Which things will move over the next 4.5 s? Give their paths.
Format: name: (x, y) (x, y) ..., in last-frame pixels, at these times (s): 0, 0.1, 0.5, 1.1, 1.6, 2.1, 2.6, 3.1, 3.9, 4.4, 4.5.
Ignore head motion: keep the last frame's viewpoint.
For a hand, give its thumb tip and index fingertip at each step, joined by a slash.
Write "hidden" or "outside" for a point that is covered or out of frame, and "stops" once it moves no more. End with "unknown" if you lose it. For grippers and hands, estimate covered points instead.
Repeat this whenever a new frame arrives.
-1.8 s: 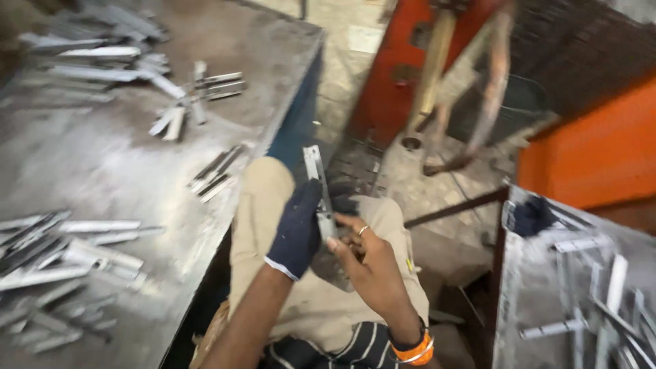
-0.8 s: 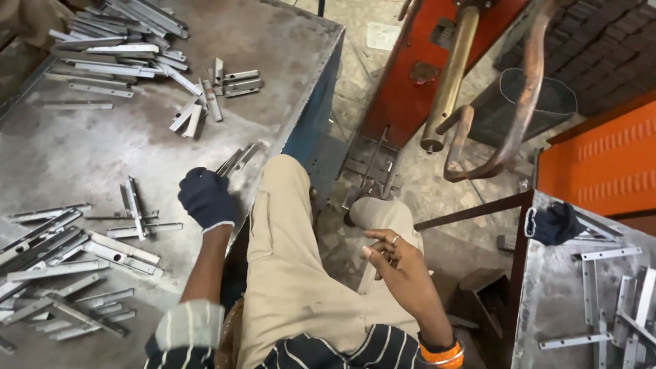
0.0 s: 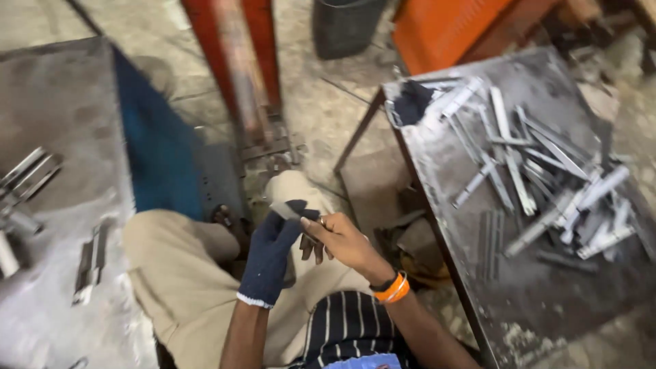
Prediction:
short metal channel: (287, 212) (297, 216) (300, 214) (277, 219) hidden hidden hidden hidden hidden hidden hidden
long perforated metal channel: (474, 184) (474, 184) (489, 170) (333, 183) (251, 221) (234, 212) (250, 205) (251, 206) (247, 205) (266, 192) (267, 190)
left hand: (300, 224)/(307, 209) (302, 218)/(311, 203) (302, 208)/(312, 197) (268, 210)/(285, 204) (240, 217)/(260, 206) (230, 219)/(247, 201) (251, 222)/(255, 208) (254, 220)/(263, 210) (249, 212)/(268, 202) (265, 203)/(287, 194) (264, 203)/(285, 187)
right hand: (304, 223)/(305, 251) (334, 211)/(333, 222) (471, 174)/(483, 178) (334, 196)/(340, 177) (270, 235)/(263, 225) (265, 239)/(258, 217) (276, 237)/(273, 215) (278, 238)/(275, 215) (272, 234)/(267, 214) (289, 226)/(287, 206) (292, 225)/(290, 205)

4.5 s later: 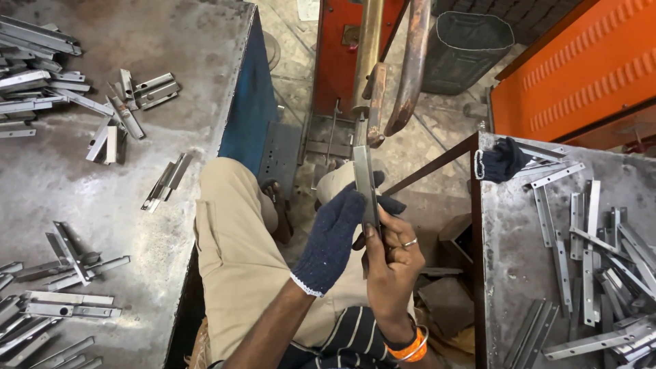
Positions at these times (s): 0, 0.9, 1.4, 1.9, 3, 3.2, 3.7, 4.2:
long perforated metal channel: (366, 189) (387, 182) (391, 118) (389, 129) (89, 286) (52, 306) stops
short metal channel: (158, 184) (158, 184) (158, 184) (158, 184) (158, 184) (158, 184) (155, 204) (158, 202)
left hand: (358, 199)/(378, 192) (380, 167)/(403, 183) (392, 176)/(381, 134) (385, 195)/(369, 152) (96, 278)/(55, 288) (155, 220)/(142, 207) (185, 189)/(184, 187) (185, 184)/(182, 174)
right hand: (370, 229)/(375, 210) (380, 215)/(393, 185) (383, 163)/(395, 130) (382, 180)/(397, 150) (281, 259)/(277, 238) (286, 257)/(284, 236) (299, 250)/(297, 232) (292, 254)/(290, 234)

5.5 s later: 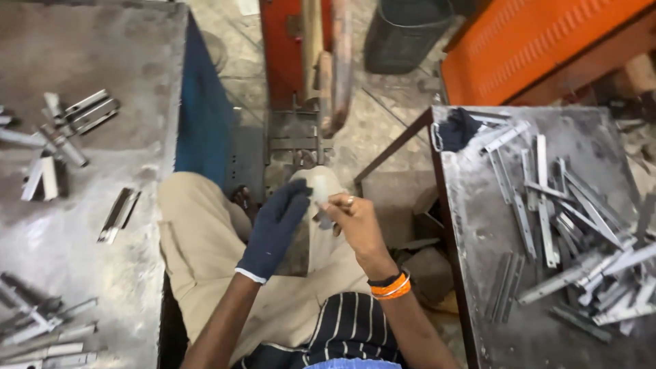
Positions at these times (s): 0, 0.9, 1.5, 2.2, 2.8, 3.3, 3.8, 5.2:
short metal channel: (321, 203) (332, 216) (311, 209) (290, 208) (289, 191) hidden hidden hidden
long perforated metal channel: (501, 176) (491, 174) (431, 194) (357, 192) (309, 182) (307, 182) (325, 179) (347, 173)
left hand: (305, 206)/(299, 183) (330, 197)/(346, 196) (312, 197)/(325, 191) (310, 205)/(308, 203) (282, 191)/(292, 182) (294, 179)/(308, 169) (317, 184)/(334, 182) (338, 171)/(354, 158)
right hand: (326, 205)/(321, 204) (482, 190)/(485, 187) (425, 203)/(426, 197) (345, 208)/(344, 190) (327, 210)/(321, 185) (316, 213)/(314, 191) (333, 213)/(334, 193) (345, 217)/(350, 186)

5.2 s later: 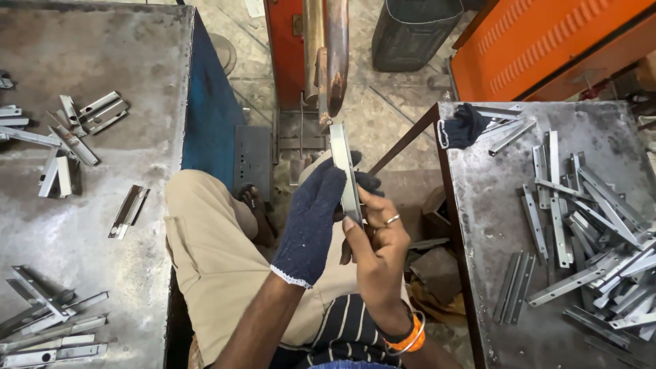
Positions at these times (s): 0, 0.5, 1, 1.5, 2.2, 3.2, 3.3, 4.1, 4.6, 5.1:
long perforated metal channel: (345, 176) (341, 162) (342, 160) (330, 109) (334, 131) hidden hidden hidden hidden hidden
short metal channel: (124, 210) (124, 210) (124, 210) (124, 210) (124, 210) (124, 210) (124, 210) (243, 181) (326, 194) (336, 196)
long perforated metal channel: (534, 222) (534, 222) (534, 222) (534, 222) (534, 222) (534, 222) (534, 222) (534, 222) (534, 222) (524, 202)
left hand: (337, 174)/(354, 161) (333, 158)/(352, 151) (337, 161)/(345, 151) (341, 167)/(321, 127) (338, 190)/(322, 154) (111, 240)/(92, 234) (113, 232)/(101, 227) (206, 197)/(209, 196) (336, 196)/(336, 181) (351, 186)/(353, 174)
right hand: (345, 220)/(350, 189) (346, 193)/(350, 180) (346, 209)/(354, 172) (335, 159)/(340, 130) (337, 182)/(345, 156) (208, 227)/(207, 222) (217, 224)/(216, 219) (254, 177)/(252, 166) (390, 164)/(390, 166) (519, 210)/(531, 206)

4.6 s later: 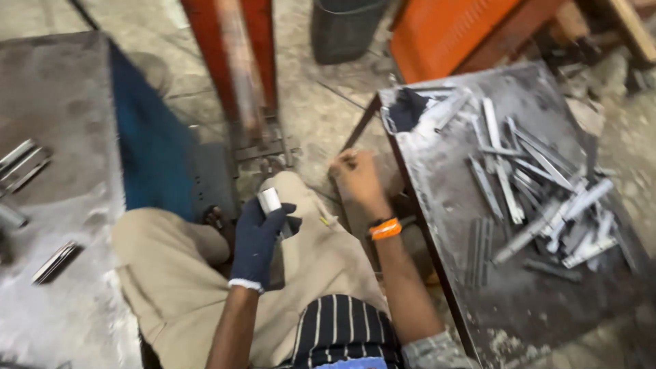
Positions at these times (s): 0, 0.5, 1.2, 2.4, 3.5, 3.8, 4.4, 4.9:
short metal channel: (275, 208) (284, 208) (291, 203) hidden hidden hidden hidden hidden
long perforated metal channel: (485, 188) (473, 168) (387, 158) (233, 218) (243, 214) (242, 215) (236, 208) (233, 191)
left hand: (280, 211)/(278, 194) (293, 197)/(294, 183) (292, 195)/(295, 180) (243, 211)/(259, 205) (253, 214)/(263, 195) (254, 212)/(267, 193) (255, 198)/(277, 180) (253, 187)/(273, 172)
right hand: (332, 163)/(333, 164) (470, 177)/(479, 171) (380, 165)/(389, 152) (269, 237)/(263, 210) (277, 232)/(275, 220) (277, 232)/(276, 221) (279, 227)/(280, 219) (276, 215)/(274, 204)

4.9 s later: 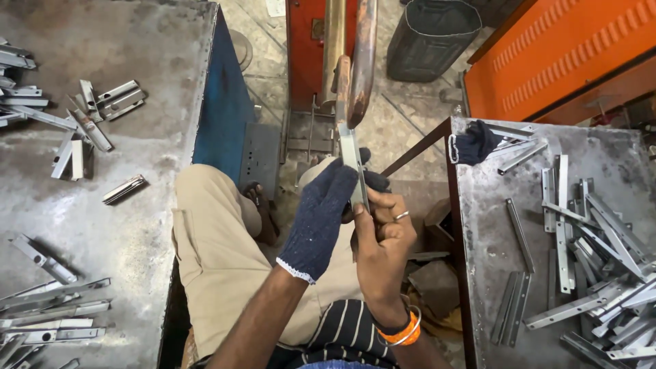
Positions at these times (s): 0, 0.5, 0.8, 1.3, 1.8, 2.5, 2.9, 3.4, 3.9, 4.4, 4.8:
long perforated metal channel: (354, 169) (356, 170) (356, 170) (351, 149) (353, 121) (305, 152) hidden hidden hidden hidden hidden
short metal channel: (124, 189) (124, 189) (124, 189) (124, 189) (124, 189) (124, 189) (124, 189) (137, 187) (160, 177) (166, 180) (166, 178)
left hand: (350, 174)/(367, 165) (352, 171)/(371, 159) (351, 169)/(371, 162) (340, 163)/(337, 152) (357, 179)/(341, 136) (281, 177)/(300, 161) (86, 264)/(44, 287) (130, 195)/(123, 188) (158, 180)/(151, 181) (167, 191)/(158, 191) (155, 183)/(151, 187)
right hand: (358, 206)/(360, 195) (359, 204)/(361, 193) (361, 206)/(365, 195) (352, 209)/(360, 167) (354, 176)/(364, 134) (319, 203)/(325, 169) (213, 246)/(209, 228) (252, 243)/(248, 229) (267, 230)/(265, 218) stops

